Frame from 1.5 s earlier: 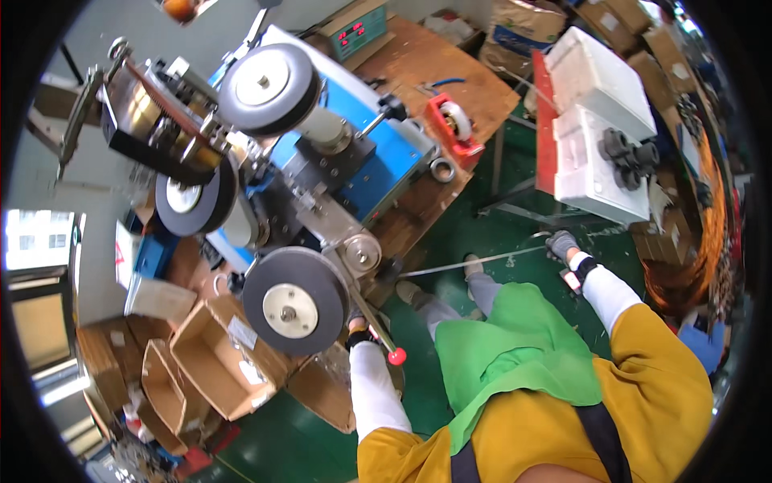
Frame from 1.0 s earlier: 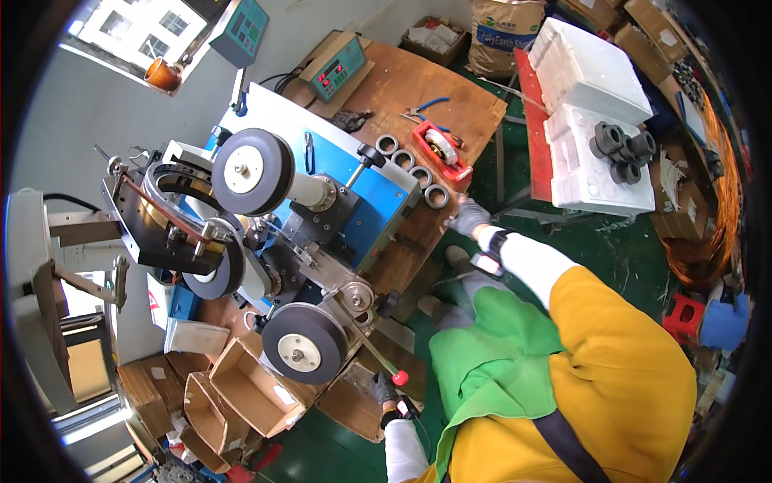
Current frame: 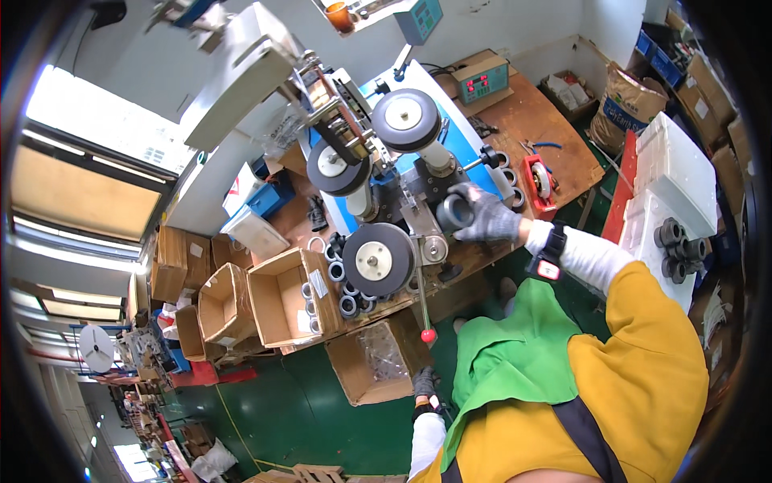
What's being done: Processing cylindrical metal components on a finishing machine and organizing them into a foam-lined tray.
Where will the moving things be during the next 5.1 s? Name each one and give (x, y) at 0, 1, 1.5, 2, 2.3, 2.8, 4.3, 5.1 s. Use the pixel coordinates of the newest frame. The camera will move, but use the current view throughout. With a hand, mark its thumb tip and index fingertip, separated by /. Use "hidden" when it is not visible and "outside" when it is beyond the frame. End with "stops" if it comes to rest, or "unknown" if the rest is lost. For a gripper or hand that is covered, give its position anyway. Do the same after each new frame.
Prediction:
gray metal ring core: (455, 213) (387, 158) stops
roller arm lever with red knob: (423, 302) (423, 302) (423, 302) (423, 302) (424, 302) (386, 257) (378, 255) (378, 255)
left hand: (430, 367)/(429, 366) (322, 260)/(324, 249) (390, 168)/(394, 156) (328, 252)/(329, 237) (417, 315)/(429, 321) (369, 256)/(369, 255) (328, 281)/(326, 274) (408, 233)/(408, 223)
right hand: (458, 234)/(454, 190) (402, 169)/(386, 132) (398, 174)/(380, 136) (412, 149)/(391, 144) (410, 150)/(385, 144) (413, 159)/(385, 146) (316, 30)/(315, 33) (420, 233)/(423, 225)

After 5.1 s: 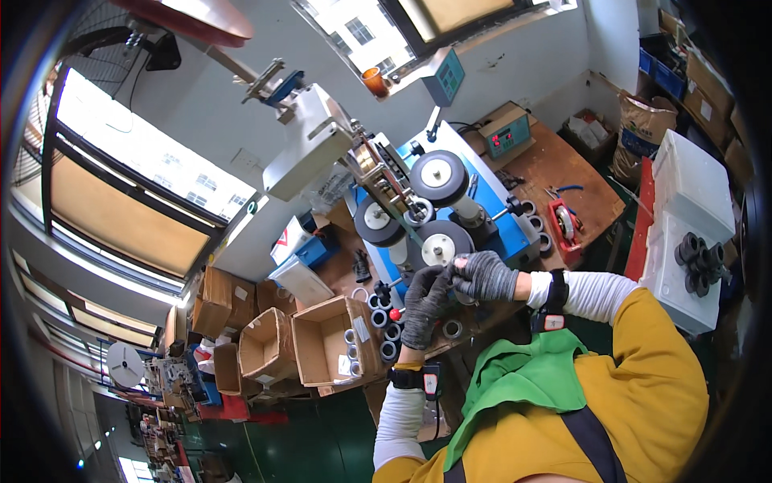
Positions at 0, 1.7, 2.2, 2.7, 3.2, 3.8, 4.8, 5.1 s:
left hand: (442, 279)/(442, 271) (417, 231)/(416, 231) (418, 228)/(417, 227) (407, 221)/(408, 222) (466, 275)/(462, 268) (534, 280)/(534, 275) (493, 372)/(495, 370) (442, 431)/(448, 434)
right hand: (453, 279)/(456, 272) (445, 214)/(443, 210) (447, 215)/(444, 211) (415, 210)/(410, 208) (411, 194)/(411, 189) (415, 188)/(414, 182) (432, 196)/(425, 185) (426, 202)/(420, 192)

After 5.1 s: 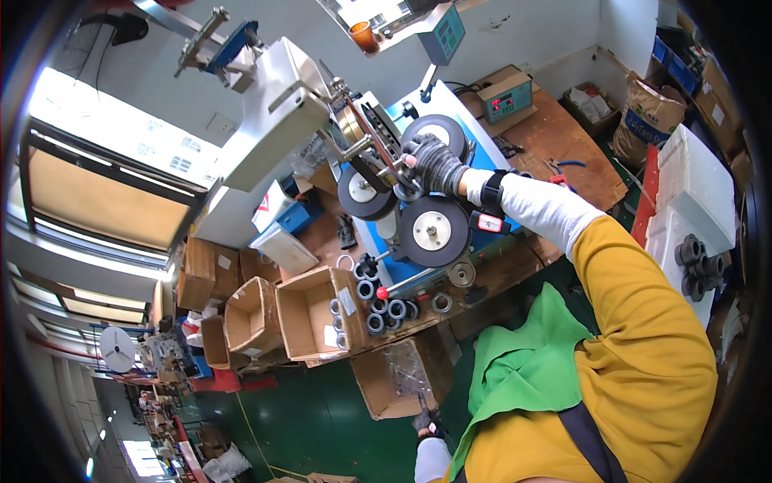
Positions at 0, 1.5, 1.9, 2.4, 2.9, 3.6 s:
small scissors: (422, 402) (423, 367) (426, 369) (426, 371) (426, 374) (494, 305)
left hand: (427, 406)/(433, 408) (426, 371)/(426, 371) (429, 372)/(427, 373) (429, 376)/(430, 377) (428, 378)/(429, 378) (498, 331)/(506, 329)
right hand: (409, 174)/(402, 162) (402, 180)/(401, 169) (400, 179)/(402, 168) (400, 177)/(401, 166) (405, 164)/(402, 157) (488, 327)/(477, 322)

